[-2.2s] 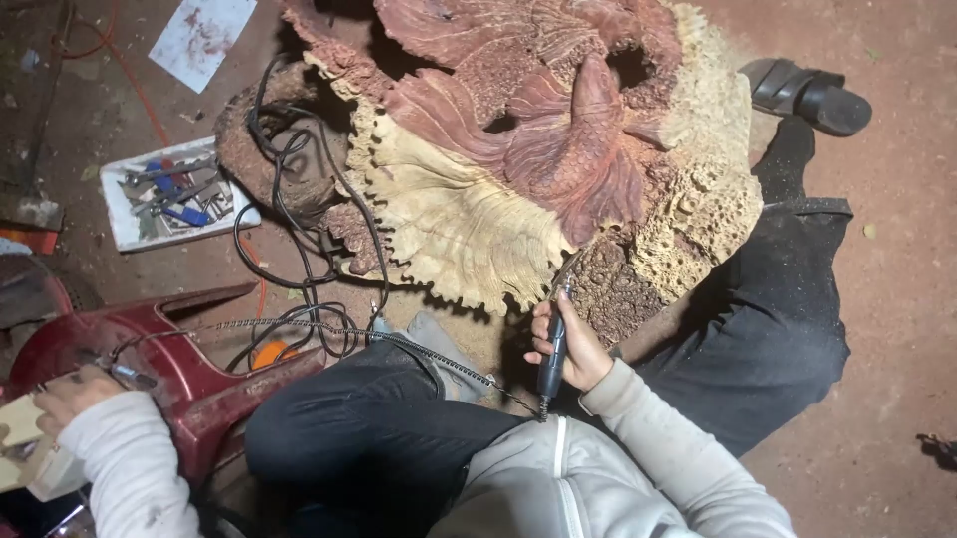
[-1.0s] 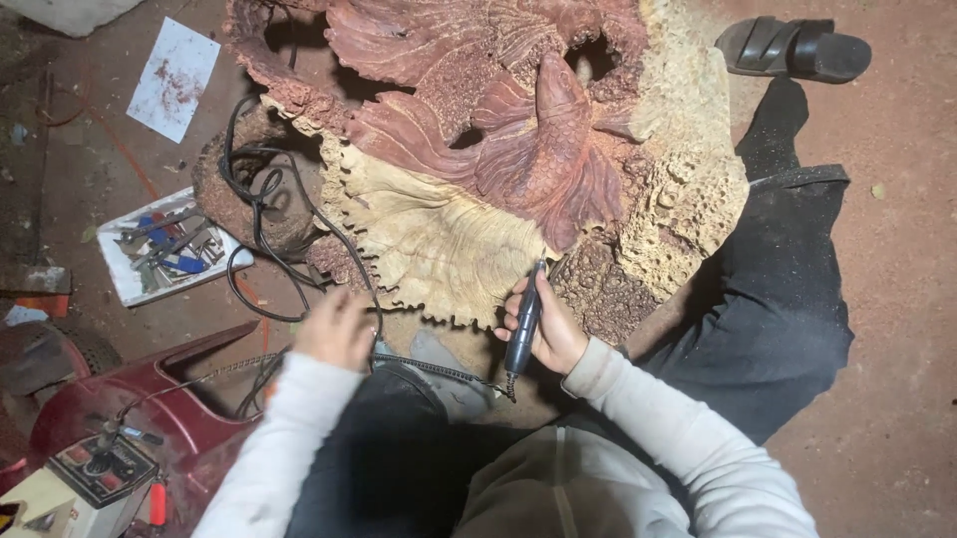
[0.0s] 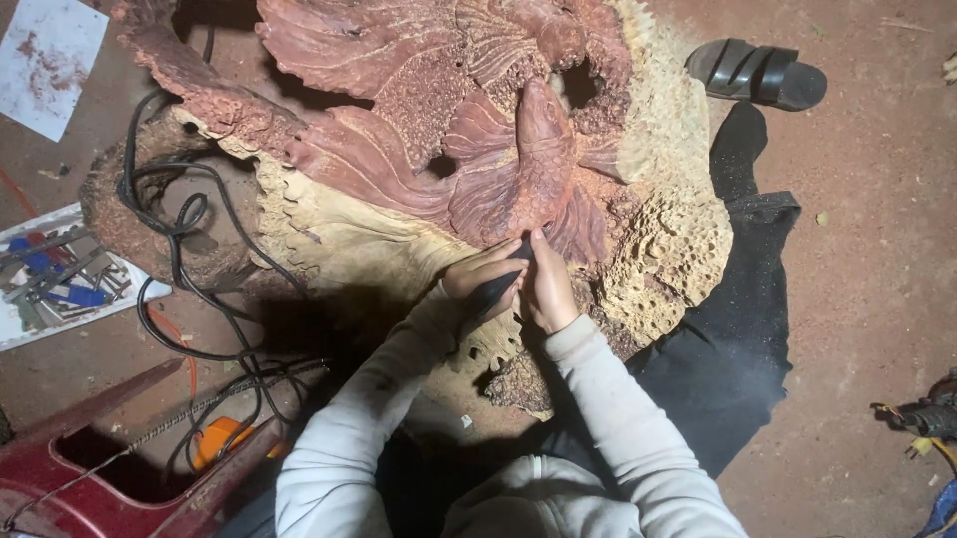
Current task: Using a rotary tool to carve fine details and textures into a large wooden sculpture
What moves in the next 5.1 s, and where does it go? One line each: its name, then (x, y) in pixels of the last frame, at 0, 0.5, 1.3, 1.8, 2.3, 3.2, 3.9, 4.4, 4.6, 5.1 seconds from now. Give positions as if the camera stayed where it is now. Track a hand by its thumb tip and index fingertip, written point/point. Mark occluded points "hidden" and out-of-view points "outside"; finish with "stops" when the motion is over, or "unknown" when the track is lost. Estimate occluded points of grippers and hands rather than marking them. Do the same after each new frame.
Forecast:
black rotary carving handpiece: (498, 285) (499, 284) (499, 283) (497, 286) (494, 289) (484, 290) (480, 296) (480, 300) stops
left hand: (516, 283)/(526, 267) (517, 280)/(529, 264) (513, 285)/(525, 269) (509, 290)/(522, 272) (504, 292)/(517, 277) (502, 288)/(514, 276) (499, 292)/(507, 281) (494, 300)/(501, 288) (493, 302)/(500, 290) (498, 308)/(503, 296)
right hand: (540, 233)/(524, 249) (545, 229)/(528, 247) (544, 234)/(530, 254) (543, 241)/(528, 256) (538, 246)/(524, 259) (530, 254)/(519, 261) (523, 254)/(506, 263) (516, 258)/(503, 271) stops

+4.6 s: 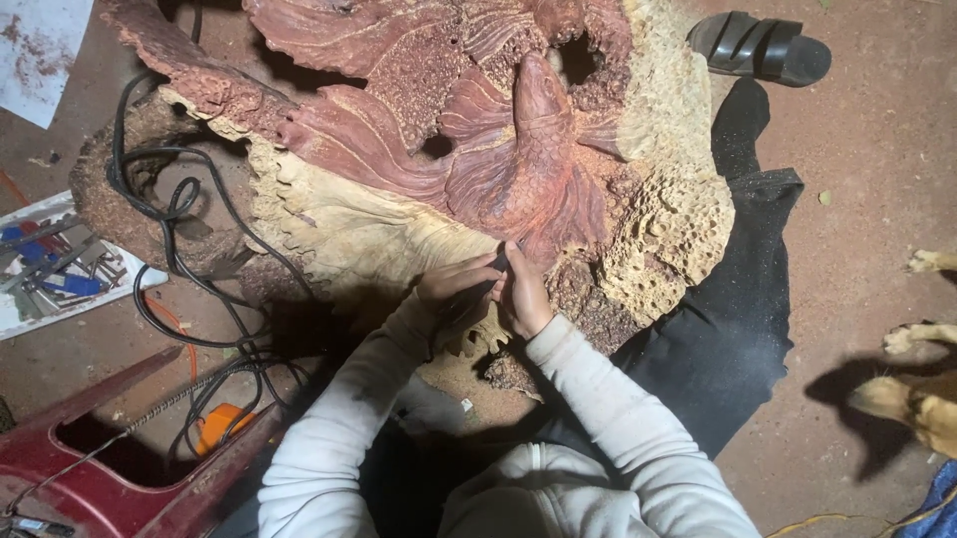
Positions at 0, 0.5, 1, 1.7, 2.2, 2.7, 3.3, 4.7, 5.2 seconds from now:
black rotary carving handpiece: (478, 287) (480, 291) (484, 329) (494, 327) (492, 322) (491, 322) (490, 323) (501, 330) (504, 333)
left hand: (493, 287)/(500, 275) (498, 293)/(504, 281) (508, 333)/(511, 318) (516, 311)/(519, 296) (515, 304)/(515, 294) (512, 304)/(514, 294) (511, 307)/(514, 298) (524, 308)/(523, 293) (521, 310)/(524, 299)
right hand: (515, 244)/(505, 257) (513, 247)/(507, 259) (504, 281)/(504, 300) (528, 261)/(510, 275) (525, 257)/(511, 278) (523, 259)/(508, 282) (519, 258)/(510, 285) (522, 269)/(507, 290) (522, 274)/(506, 292)

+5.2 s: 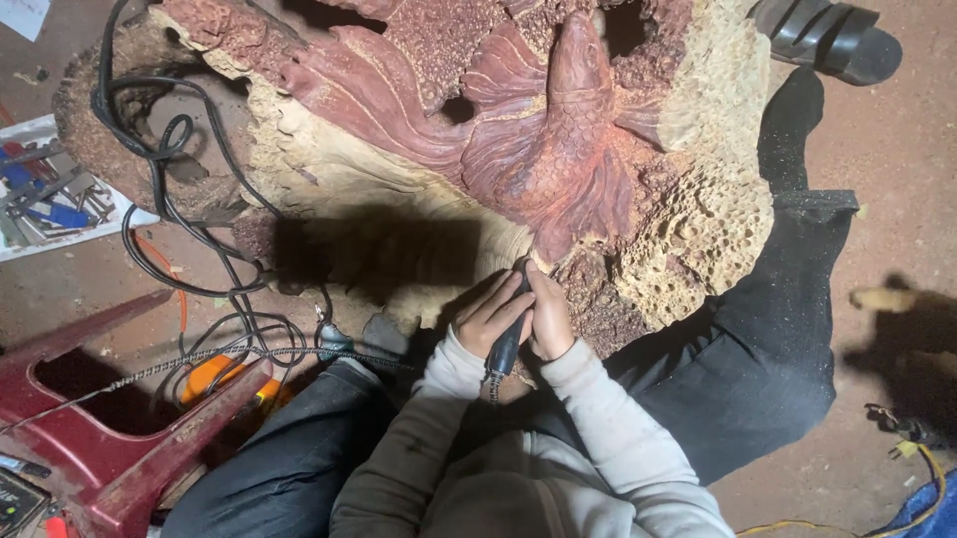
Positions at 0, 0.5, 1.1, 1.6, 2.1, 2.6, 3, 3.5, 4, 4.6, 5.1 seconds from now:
black rotary carving handpiece: (510, 326) (511, 330) (512, 331) (514, 336) (518, 339) (517, 337) (481, 265) (480, 225) (490, 222) (478, 223) (471, 226)
left hand: (531, 306)/(536, 296) (529, 306)/(536, 297) (529, 310)/(532, 300) (529, 315)/(533, 305) (532, 317)/(537, 305) (536, 320)/(541, 305) (516, 271)/(515, 252) (516, 229)/(513, 211) (521, 222)/(522, 205) (508, 227)/(507, 212) (483, 234)/(491, 209)
right hand: (535, 264)/(516, 281) (530, 261)/(513, 279) (530, 266)/(513, 284) (527, 269)/(512, 288) (527, 271)/(514, 292) (533, 271)/(518, 291) (530, 224)/(513, 241) (534, 188)/(514, 207) (550, 185)/(530, 201) (533, 187)/(510, 203) (528, 193)/(502, 206)

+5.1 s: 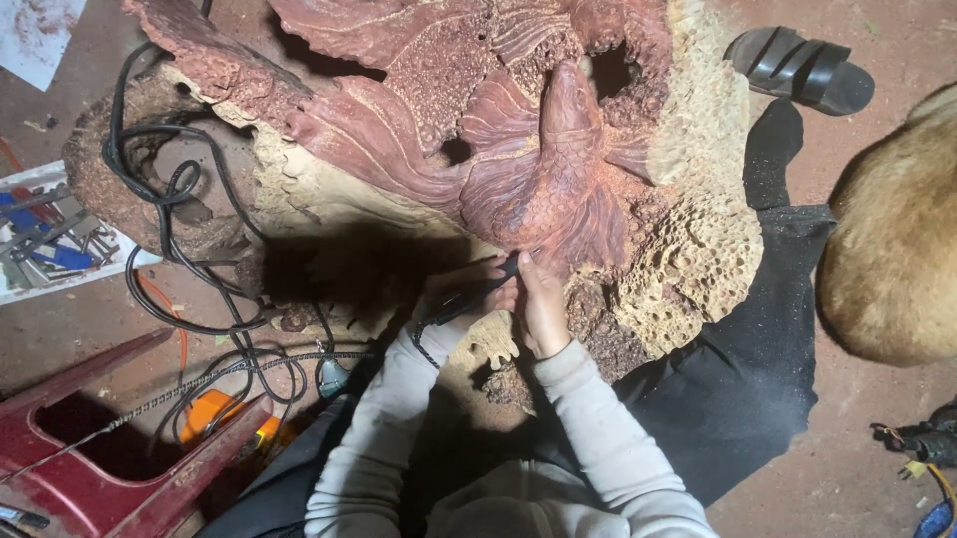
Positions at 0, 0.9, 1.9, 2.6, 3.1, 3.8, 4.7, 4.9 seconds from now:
black rotary carving handpiece: (477, 291) (474, 299) (472, 315) (473, 332) (492, 329) (492, 328) (498, 339) (498, 339)
left hand: (491, 306)/(497, 281) (505, 304)/(501, 286) (501, 314)/(501, 301) (502, 330)/(500, 313) (516, 321)/(519, 307) (508, 320)/(515, 318) (517, 334)/(520, 322) (517, 334)/(521, 321)
right hand: (529, 255)/(504, 266) (518, 261)/(495, 274) (514, 264)/(498, 280) (509, 279)/(495, 295) (518, 267)/(511, 293) (518, 270)/(508, 292) (515, 279)/(505, 297) (516, 282)/(506, 299)

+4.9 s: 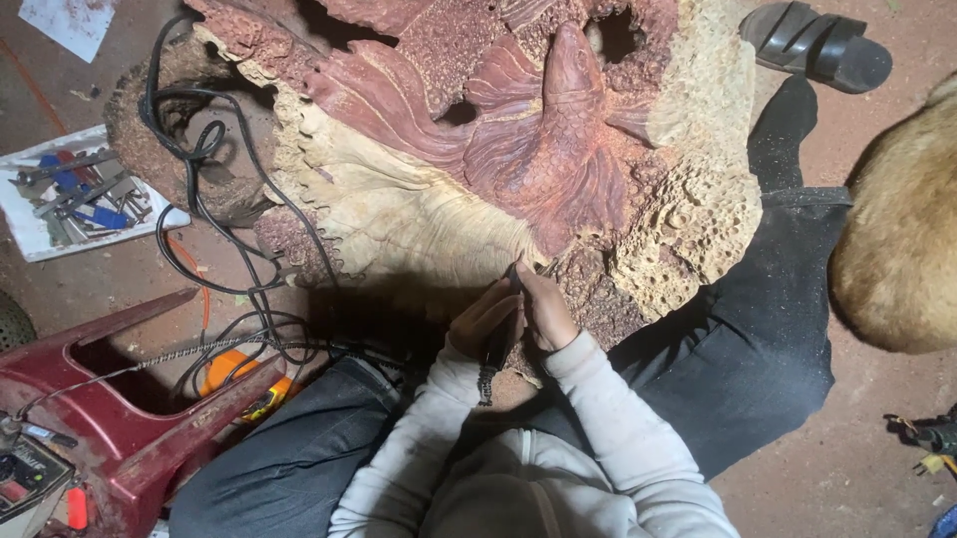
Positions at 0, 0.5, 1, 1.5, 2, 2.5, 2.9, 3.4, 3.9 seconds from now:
black rotary carving handpiece: (502, 320) (507, 325) (507, 330) (512, 334) (516, 339) (522, 341) (527, 345) (574, 356) (575, 329)
left hand: (520, 313)/(524, 299) (522, 317)/(527, 303) (524, 318)/(527, 303) (527, 324)/(529, 309) (533, 326)/(537, 312) (537, 328)/(541, 316) (539, 330)/(544, 320) (575, 332)/(572, 330) (507, 342)/(506, 309)
right hand: (523, 268)/(513, 284) (521, 266)/(514, 284) (523, 270)/(515, 286) (522, 271)/(512, 288) (526, 274)/(518, 290) (528, 277)/(521, 295) (532, 279)/(526, 299) (548, 284)/(543, 302) (590, 273)/(565, 293)

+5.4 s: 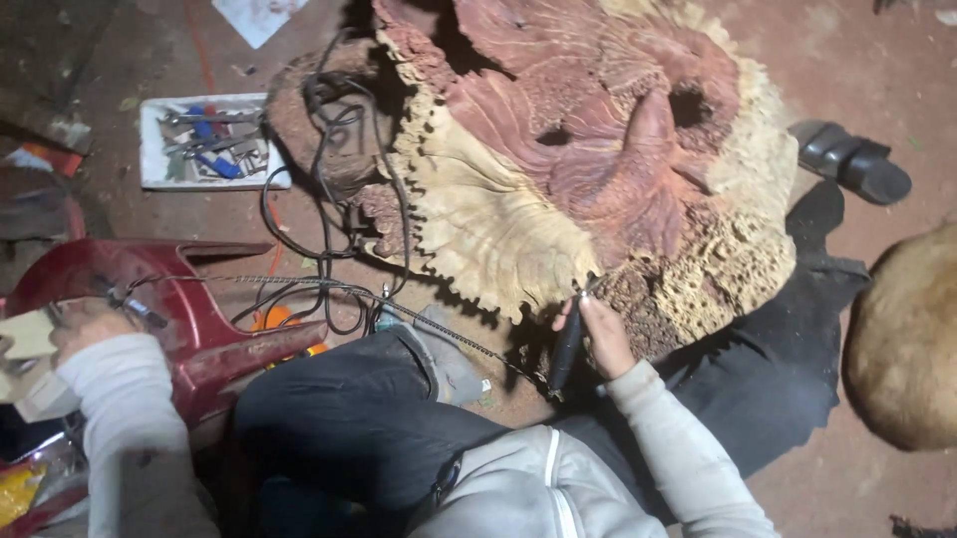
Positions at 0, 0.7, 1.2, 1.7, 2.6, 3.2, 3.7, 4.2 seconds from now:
black rotary carving handpiece: (568, 341) (556, 356) (553, 342) (566, 375) (564, 374) (553, 347) stops
left hand: (123, 313)/(82, 310) (116, 297)/(100, 299) (542, 362)/(525, 324) (562, 414)/(554, 427) (549, 405)/(565, 408) (565, 381)/(548, 384) stops
right hand: (586, 300)/(564, 309) (563, 312)/(545, 326) (570, 302)/(550, 312) (552, 383)/(535, 399) (538, 387)/(569, 405) (527, 343)/(533, 348) (587, 293)/(573, 296) (581, 294)/(568, 301)

